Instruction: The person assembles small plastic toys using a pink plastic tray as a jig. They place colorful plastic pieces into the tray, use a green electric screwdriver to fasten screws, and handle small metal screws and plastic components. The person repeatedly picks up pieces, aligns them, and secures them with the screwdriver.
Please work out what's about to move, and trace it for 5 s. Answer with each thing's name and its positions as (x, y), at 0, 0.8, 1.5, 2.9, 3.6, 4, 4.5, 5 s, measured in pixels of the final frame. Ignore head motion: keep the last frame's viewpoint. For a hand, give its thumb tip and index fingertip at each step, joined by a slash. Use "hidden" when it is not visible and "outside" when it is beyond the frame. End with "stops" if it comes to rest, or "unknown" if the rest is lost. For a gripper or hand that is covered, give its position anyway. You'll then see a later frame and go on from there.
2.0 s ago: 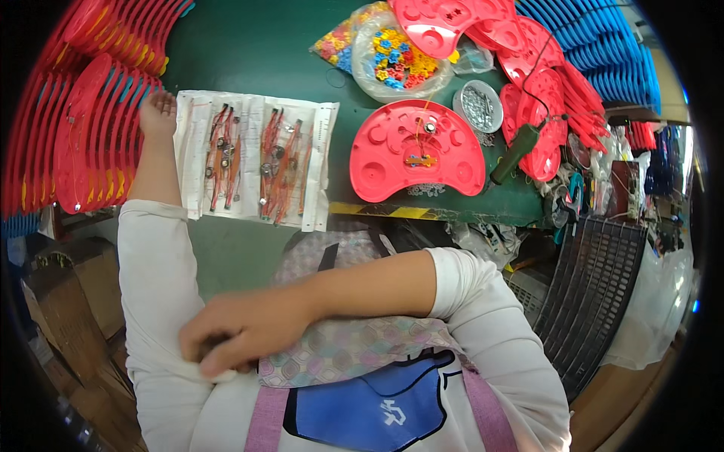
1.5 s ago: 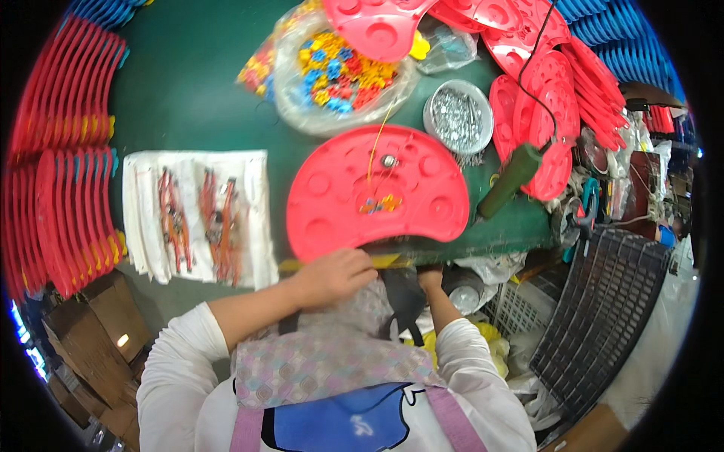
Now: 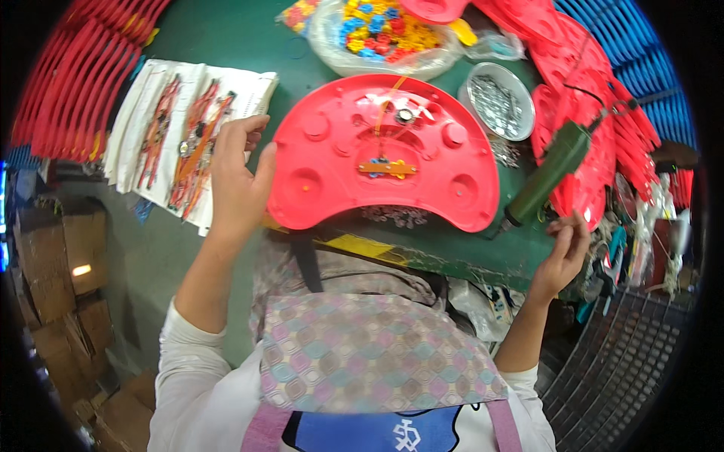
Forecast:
pink crescent plastic tray: (385, 147) (419, 148) (419, 148) (404, 143) (398, 145) (395, 144) (395, 146) (385, 138)
green electric screwdriver: (547, 173) (609, 175) (590, 192) (574, 224) (562, 219) (556, 212) (564, 193) (541, 195)
left hand: (273, 148)/(262, 119) (467, 105)/(474, 96) (467, 175)/(476, 165) (453, 205)/(466, 181) (439, 216)/(438, 195) (441, 214)/(442, 193) (441, 209)/(445, 192) (401, 191)/(404, 179)
right hand: (565, 227)/(570, 209) (624, 175)/(614, 130) (613, 219)/(584, 148) (593, 289)/(576, 171) (571, 272)/(544, 170) (560, 264)/(536, 174) (570, 227)/(528, 141) (586, 289)/(542, 128)

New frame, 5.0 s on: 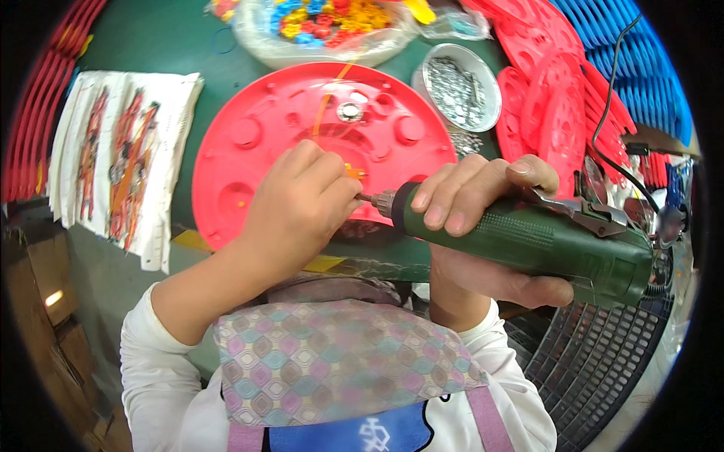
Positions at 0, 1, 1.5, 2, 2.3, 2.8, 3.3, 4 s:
pink crescent plastic tray: (322, 141) (311, 123) (335, 155) stops
green electric screwdriver: (520, 240) (298, 211) (498, 192) (549, 207) (546, 208) (573, 156) (559, 137) (572, 148)
small round wired speaker: (351, 111) (351, 111) (351, 111) (354, 102) (384, 105) hidden hidden hidden
left hand: (346, 201)/(348, 190) (267, 229)/(240, 218) (267, 181)/(262, 167) (356, 113)/(359, 91) (379, 108)/(385, 91) (370, 115)/(380, 106) (441, 123)/(442, 111) (417, 113)/(420, 101)
right hand: (562, 329)/(526, 146) (249, 251)/(234, 157) (576, 254)/(493, 87) (590, 252)/(555, 144) (584, 251)/(547, 145) (606, 182)/(572, 107) (585, 151)/(543, 90) (610, 201)/(577, 90)

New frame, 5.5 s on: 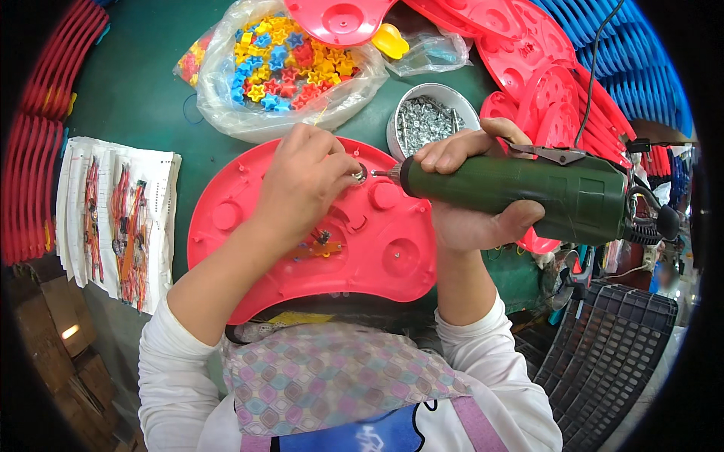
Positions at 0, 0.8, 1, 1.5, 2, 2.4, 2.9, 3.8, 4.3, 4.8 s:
pink crescent plastic tray: (315, 223) (315, 225) (312, 223) (311, 222) (311, 225) (307, 225) (293, 233) hidden hidden hidden
green electric screwdriver: (512, 190) (508, 189) (494, 187) (486, 183) (468, 174) (552, 241) (537, 221) stops
left hand: (348, 180)/(350, 169) (349, 187)/(346, 173) (343, 190)/(341, 174) (338, 192)/(329, 174) (334, 184)/(326, 170) (268, 177)/(295, 156) (204, 194)/(188, 170) unknown
right hand: (554, 230)/(486, 109) (557, 263)/(470, 96) (550, 273)/(464, 104) (541, 250)/(455, 97) (503, 224)/(394, 102) (589, 256)/(537, 195) (512, 246)/(543, 241) (369, 250)/(363, 220) (479, 237)/(494, 231) (482, 242)/(495, 230)

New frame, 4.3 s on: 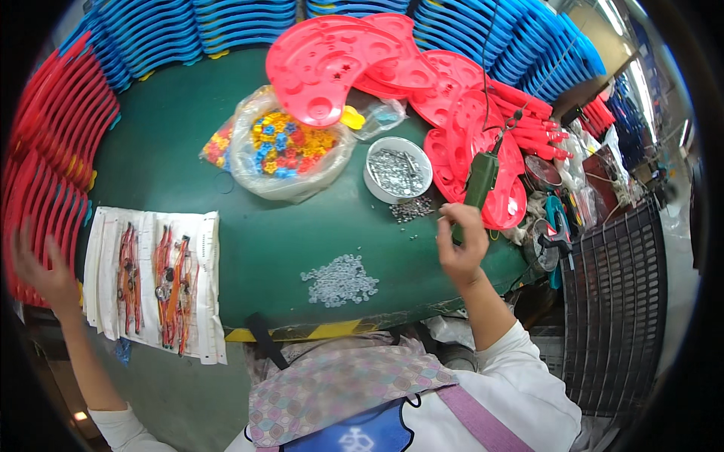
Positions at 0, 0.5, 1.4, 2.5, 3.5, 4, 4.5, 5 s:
pink crescent plastic tray: (322, 56) (322, 56) (322, 56) (297, 116) (327, 242) (318, 244) (308, 244) (308, 244)
yellow plastic flower: (352, 118) (352, 118) (357, 125) (256, 286) hidden hidden hidden hidden
blue plastic flower: (385, 114) (385, 114) (371, 123) (392, 260) hidden hidden hidden hidden
left hand: (39, 240)/(25, 221) (315, 174)/(314, 163) (340, 142)/(340, 130) (208, 194)/(216, 186) (251, 288)/(236, 276) (249, 269)/(229, 257) (268, 197)/(266, 192) (266, 169)/(264, 167)
right hand: (442, 220)/(446, 206) (446, 223)/(450, 209) (368, 130)/(372, 112) (459, 229)/(422, 198) (401, 255)/(404, 231) (405, 246)/(413, 210) (327, 172)/(322, 162) (283, 178)/(278, 160)

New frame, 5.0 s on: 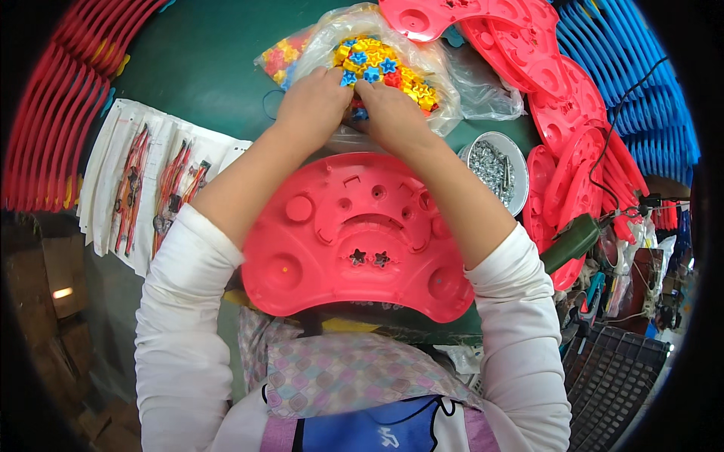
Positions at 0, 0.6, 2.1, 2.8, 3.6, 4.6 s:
yellow star button: hidden (337, 246) (381, 253) (381, 252) (379, 250) (378, 247)
left hand: (341, 104)/(339, 99) (335, 253)/(330, 239) (341, 290)/(333, 288) (344, 272)/(341, 261) (345, 239)/(345, 234) (349, 237)/(347, 231)
right hand: (358, 120)/(360, 97) (364, 265)/(366, 257) (381, 252)/(389, 243) (378, 305)/(377, 298) (394, 261)/(395, 251) (386, 242)/(384, 232)

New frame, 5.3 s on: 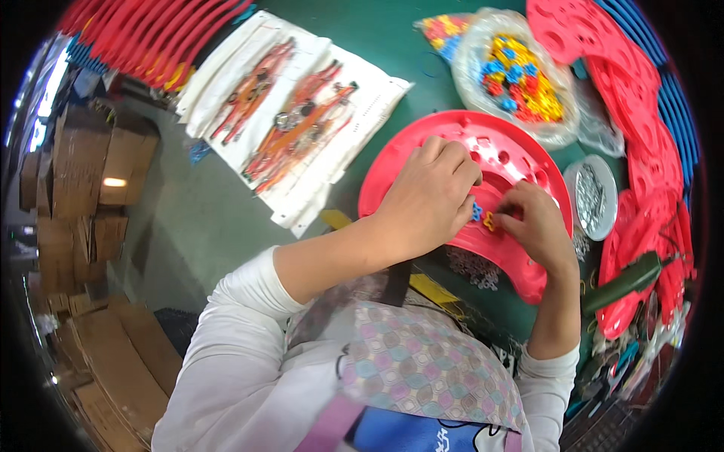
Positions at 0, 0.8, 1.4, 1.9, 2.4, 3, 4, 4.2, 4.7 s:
green electric screwdriver: (621, 282) (621, 282) (621, 282) (621, 282) (621, 282) (620, 280) (566, 317) (582, 325) (597, 285)
circuit strip with wires: hidden (361, 145) (365, 182) (378, 199) (449, 155) (488, 215) (488, 211) (488, 211) (491, 217)
left hand: (465, 198)/(469, 182) (333, 172)/(321, 162) (306, 164)/(305, 151) (348, 204)/(348, 189) (438, 192)/(442, 173) (475, 219)/(479, 205) (475, 208)/(483, 198) (476, 210)/(482, 201) (477, 229)/(483, 219)
right hand: (497, 221)/(501, 214) (410, 144)/(403, 116) (436, 217)/(427, 202) (421, 240)/(416, 226) (416, 252)/(416, 235) (615, 284)/(634, 286) (567, 360)/(554, 248) (581, 381)/(585, 257) (611, 349)/(611, 213)

